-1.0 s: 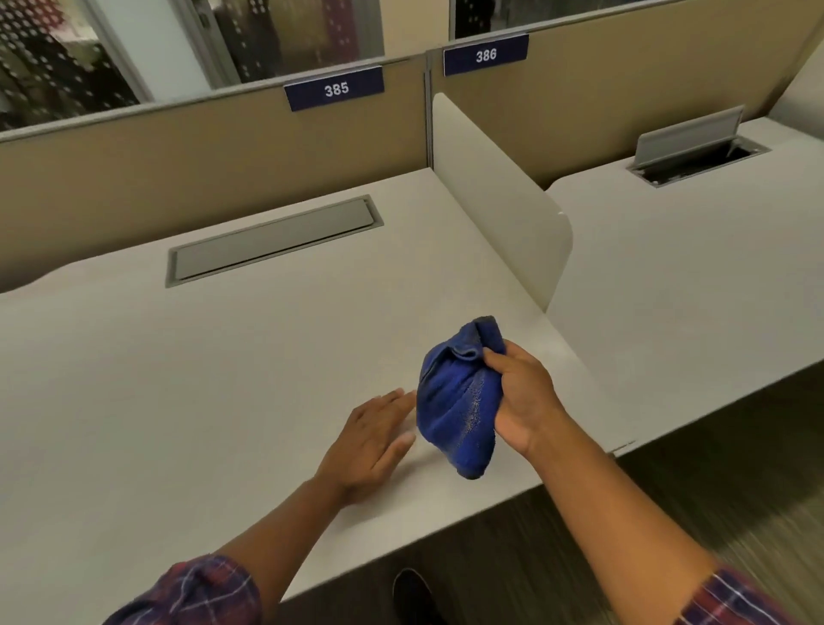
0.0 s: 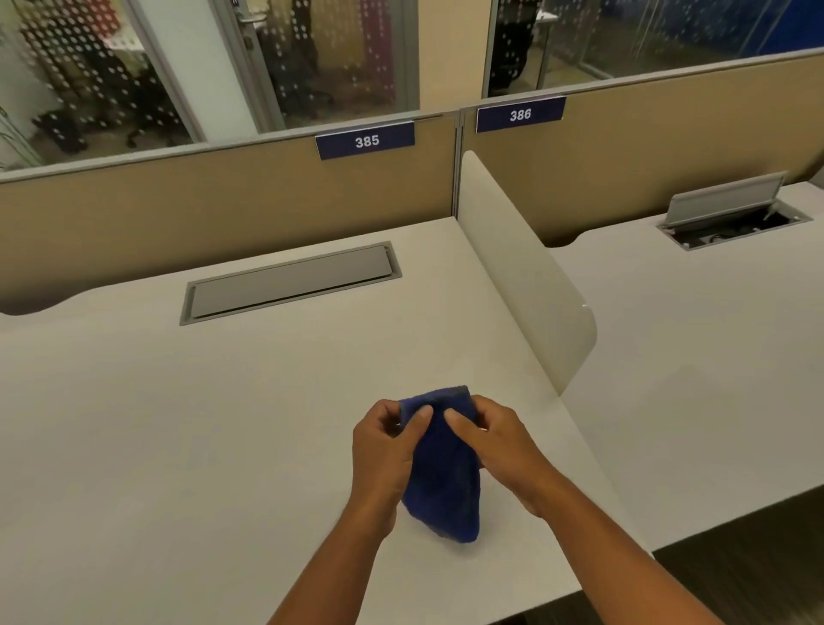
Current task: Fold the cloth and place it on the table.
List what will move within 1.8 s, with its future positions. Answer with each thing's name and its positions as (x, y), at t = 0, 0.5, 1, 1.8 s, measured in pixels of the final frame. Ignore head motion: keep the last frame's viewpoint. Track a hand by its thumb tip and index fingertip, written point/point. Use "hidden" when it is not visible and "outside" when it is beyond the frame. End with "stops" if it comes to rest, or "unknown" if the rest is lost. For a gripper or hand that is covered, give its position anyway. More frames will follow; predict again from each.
blue cloth: (442, 464) (467, 395) (503, 403) (425, 305)
left hand: (429, 406)/(425, 410) (434, 380)/(429, 351) (446, 364)/(439, 355) (376, 306)/(377, 297)
right hand: (451, 404)/(442, 399) (493, 373)/(479, 394) (515, 375)/(503, 382) (472, 287)/(465, 288)

